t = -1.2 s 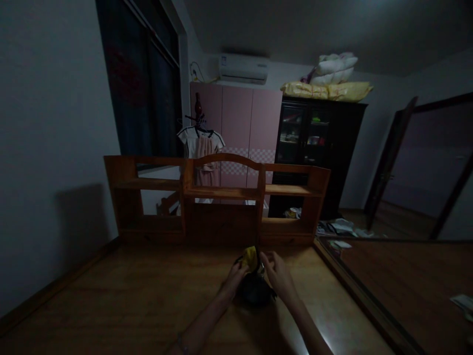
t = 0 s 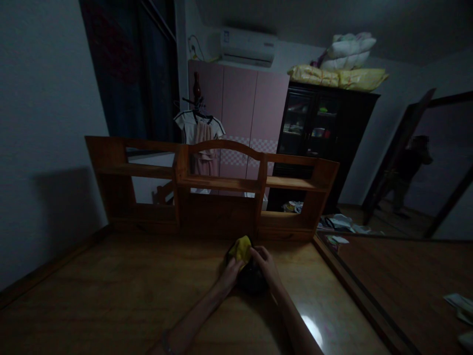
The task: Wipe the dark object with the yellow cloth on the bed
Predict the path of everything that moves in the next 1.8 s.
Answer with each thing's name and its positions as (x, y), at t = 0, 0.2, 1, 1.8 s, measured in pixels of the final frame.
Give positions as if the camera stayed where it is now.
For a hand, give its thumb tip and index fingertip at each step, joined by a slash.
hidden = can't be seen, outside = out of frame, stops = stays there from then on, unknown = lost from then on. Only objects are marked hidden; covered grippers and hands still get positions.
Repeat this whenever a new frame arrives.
dark rounded object: (250, 275) (244, 278) (247, 269) (253, 263)
left hand: (246, 259)/(247, 252) (239, 266)/(242, 256) (240, 251)/(242, 259) (236, 248)/(243, 251)
right hand: (253, 250)/(251, 250) (242, 262)/(245, 251) (258, 249)/(260, 243) (264, 249)/(269, 238)

